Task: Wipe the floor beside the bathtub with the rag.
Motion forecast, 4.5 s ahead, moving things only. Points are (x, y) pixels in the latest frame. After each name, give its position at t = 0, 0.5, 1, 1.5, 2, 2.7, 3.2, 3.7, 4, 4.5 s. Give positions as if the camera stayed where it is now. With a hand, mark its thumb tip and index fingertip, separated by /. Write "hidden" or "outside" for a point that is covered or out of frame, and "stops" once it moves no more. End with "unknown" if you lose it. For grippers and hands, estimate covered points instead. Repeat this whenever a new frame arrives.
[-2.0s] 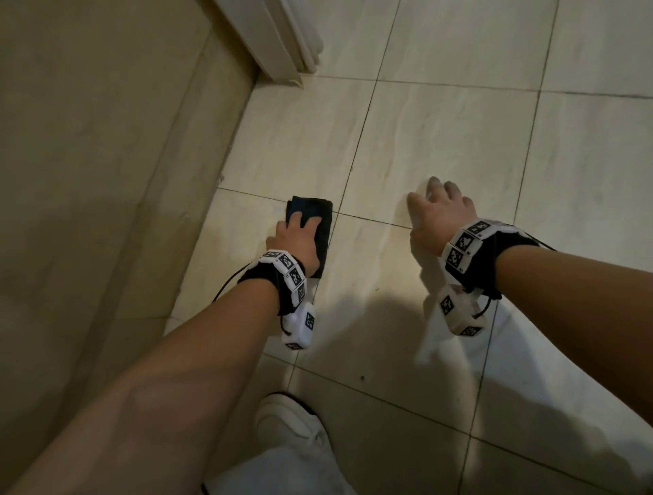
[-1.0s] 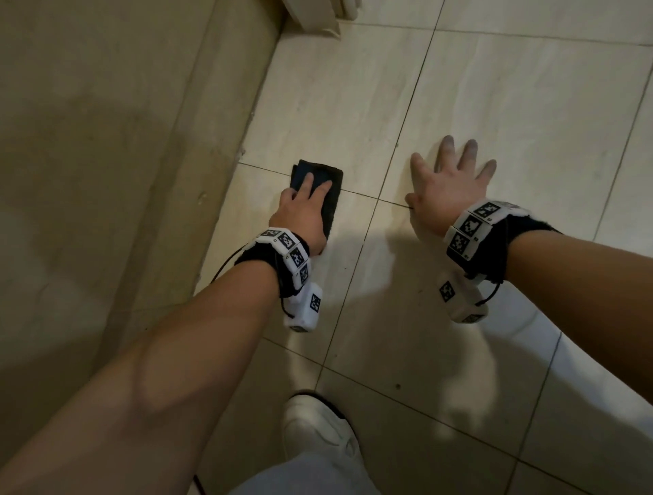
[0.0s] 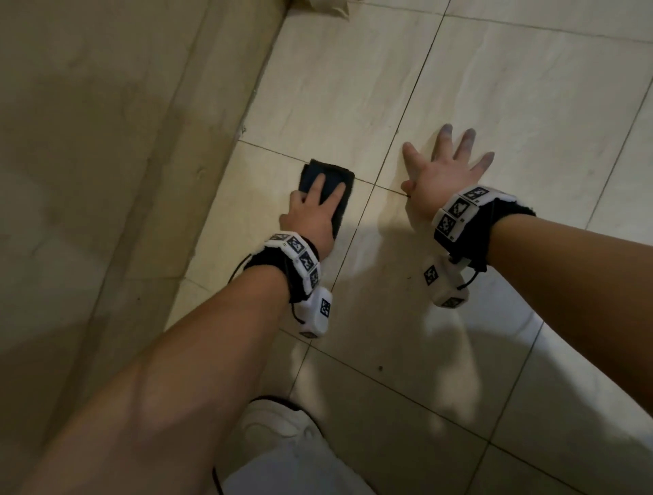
dark folded rag: (323, 201) (327, 208) (247, 198) (238, 228) (318, 246) (259, 242) (213, 252) (266, 266) (302, 278) (315, 287)
left hand: (321, 235)/(337, 185) (323, 237)/(343, 186) (255, 223)/(260, 174) (249, 251)/(250, 203) (315, 277)/(334, 227) (260, 272)/(274, 224) (218, 279)/(225, 231) (267, 294)/(279, 245) (301, 307)/(318, 257) (309, 314)/(331, 267)
right hand: (410, 185)/(407, 147) (424, 206)/(420, 165) (370, 223)/(382, 170) (371, 224)/(382, 171) (387, 226)/(387, 176) stops

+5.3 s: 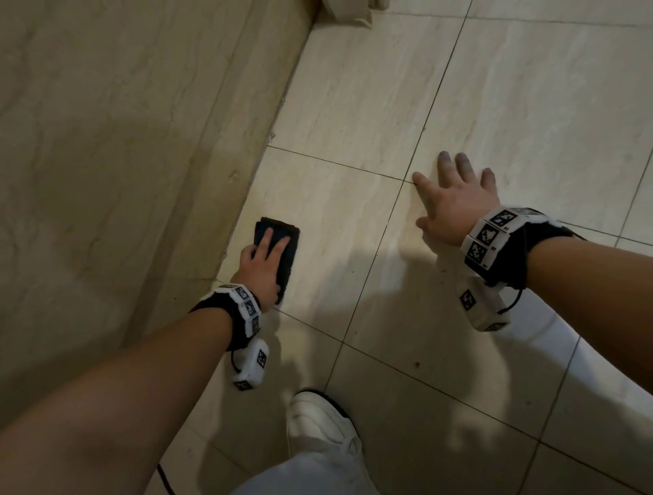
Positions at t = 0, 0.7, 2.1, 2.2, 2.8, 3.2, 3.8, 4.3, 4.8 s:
dark folded rag: (272, 259) (281, 200) (393, 216) (410, 218) (572, 254) (451, 195) (475, 234) (554, 297) (390, 256)
left hand: (275, 288)/(286, 239) (282, 229)/(293, 182) (388, 240)/(418, 190) (407, 243)/(435, 191) (573, 278)/(619, 220) (461, 222)/(478, 163) (480, 259)/(501, 201) (556, 324)/(595, 264) (394, 281)/(419, 228)
right hand: (418, 217)/(417, 171) (418, 216)/(412, 170) outside outside outside outside outside (646, 274)/outside (593, 275)/(630, 218)

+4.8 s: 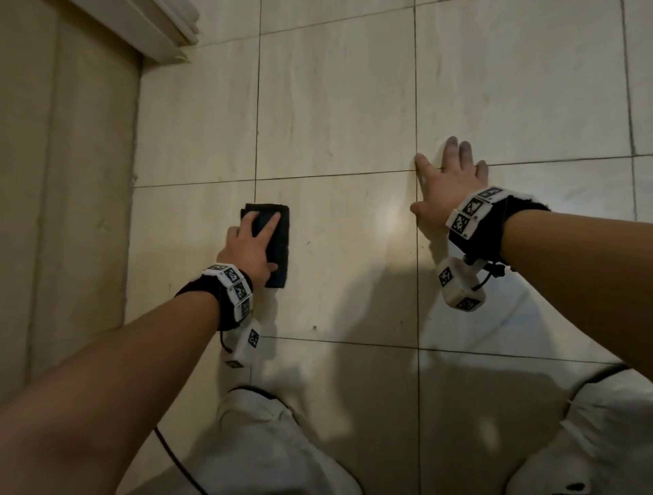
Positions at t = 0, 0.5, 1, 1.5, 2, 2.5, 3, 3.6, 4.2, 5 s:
dark folded rag: (263, 245) (264, 278) (307, 290) (387, 293) (315, 284) (270, 274) (288, 222) (390, 227) (316, 206) (311, 207)
left hand: (276, 265)/(279, 214) (275, 305)/(277, 248) (318, 318)/(321, 258) (401, 318)/(405, 257) (329, 310)/(332, 249) (286, 299)/(280, 240) (304, 248)/(299, 190) (404, 251)/(410, 189) (337, 229)/(324, 170) (316, 200)/(291, 195)
right hand: (415, 204)/(421, 153) (415, 205)/(422, 154) (415, 204)/(421, 154) (415, 204)/(421, 153) (415, 205)/(421, 154) (415, 205)/(422, 153) (421, 195)/(422, 152) (437, 186)/(424, 151) (437, 189)/(425, 150) (424, 189)/(414, 174)

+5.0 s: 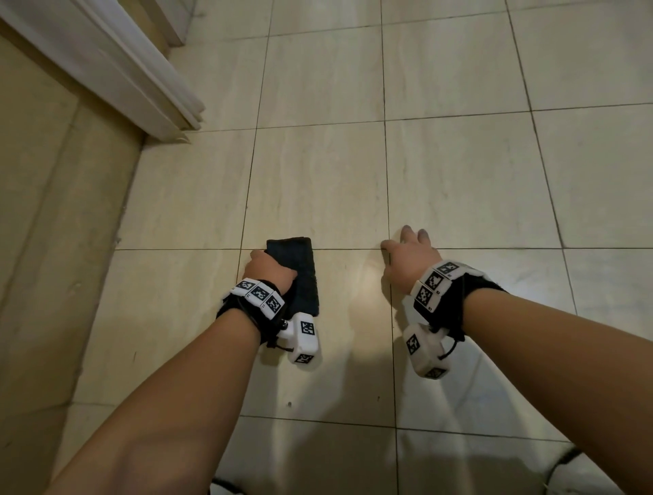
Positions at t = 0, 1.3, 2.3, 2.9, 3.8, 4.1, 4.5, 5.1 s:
dark folded rag: (292, 278) (396, 241) (419, 274) (467, 279) (484, 272) (421, 278) (428, 298) (539, 310)
left hand: (297, 272)/(273, 265) (375, 224)/(368, 213) (359, 265)/(360, 233) (361, 276)/(359, 233) stops
right hand: (396, 266)/(386, 252) (408, 234)/(406, 214) (412, 274)/(412, 242) (459, 285)/(454, 246) (471, 270)/(477, 236) (407, 283)/(410, 244) (417, 304)/(420, 264) (523, 314)/(533, 271)

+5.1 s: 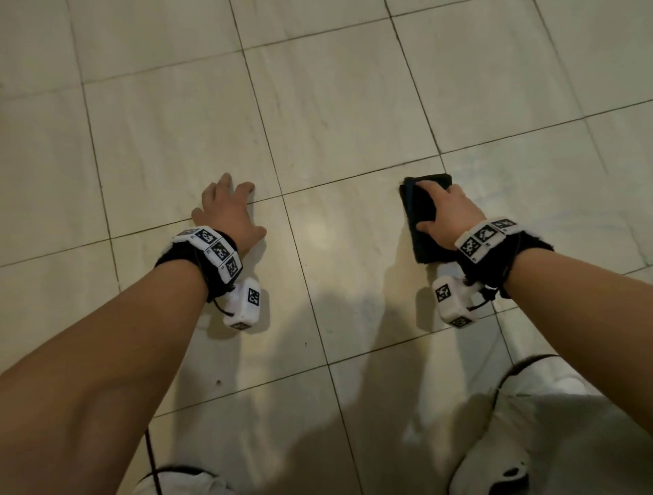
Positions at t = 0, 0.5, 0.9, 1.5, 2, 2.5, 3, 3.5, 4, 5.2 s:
dark folded rag: (431, 217) (354, 228) (317, 257) (421, 238) (359, 260) (350, 302) (463, 273) (375, 298) (448, 271) (329, 268)
left hand: (263, 230)/(248, 184) (261, 230)/(249, 188) (261, 230)/(248, 187) (257, 232)/(252, 187) (263, 235)/(258, 208) (266, 235)/(261, 209) (290, 241)/(283, 208) (291, 243)/(285, 206) (283, 250)/(280, 206) (289, 249)/(283, 202)
right hand: (418, 225)/(420, 183) (343, 237)/(342, 196) (305, 268)/(301, 228) (403, 247)/(416, 208) (348, 268)/(350, 228) (340, 314)/(332, 271) (450, 282)/(454, 239) (371, 307)/(359, 266) (441, 276)/(436, 234) (323, 279)/(309, 234)

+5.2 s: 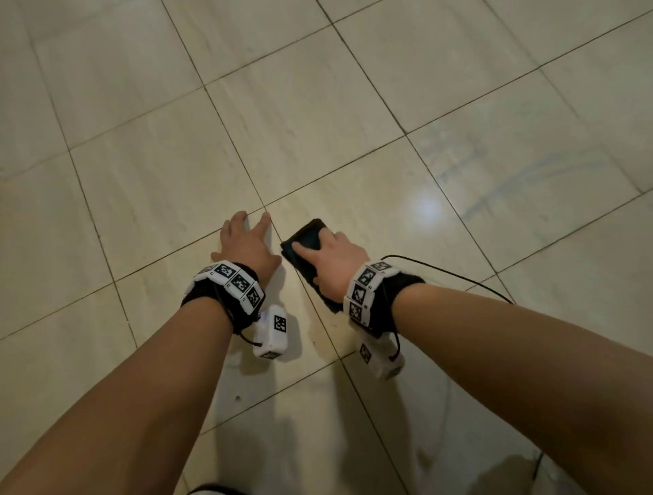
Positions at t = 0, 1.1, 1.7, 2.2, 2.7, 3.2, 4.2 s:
dark folded rag: (320, 264) (414, 222) (481, 130) (410, 204) (480, 196) (542, 187) (595, 167)
left hand: (279, 255)/(264, 212) (349, 209)/(340, 165) (348, 204)/(340, 164) (351, 204)/(338, 164) (385, 203)/(383, 163) (382, 204)/(381, 166) (403, 200)/(396, 160)
right hand: (316, 276)/(294, 236) (401, 223)/(391, 196) (465, 129)/(465, 105) (396, 206)/(384, 182) (466, 200)/(457, 175) (526, 178)/(523, 155) (576, 161)/(583, 137)

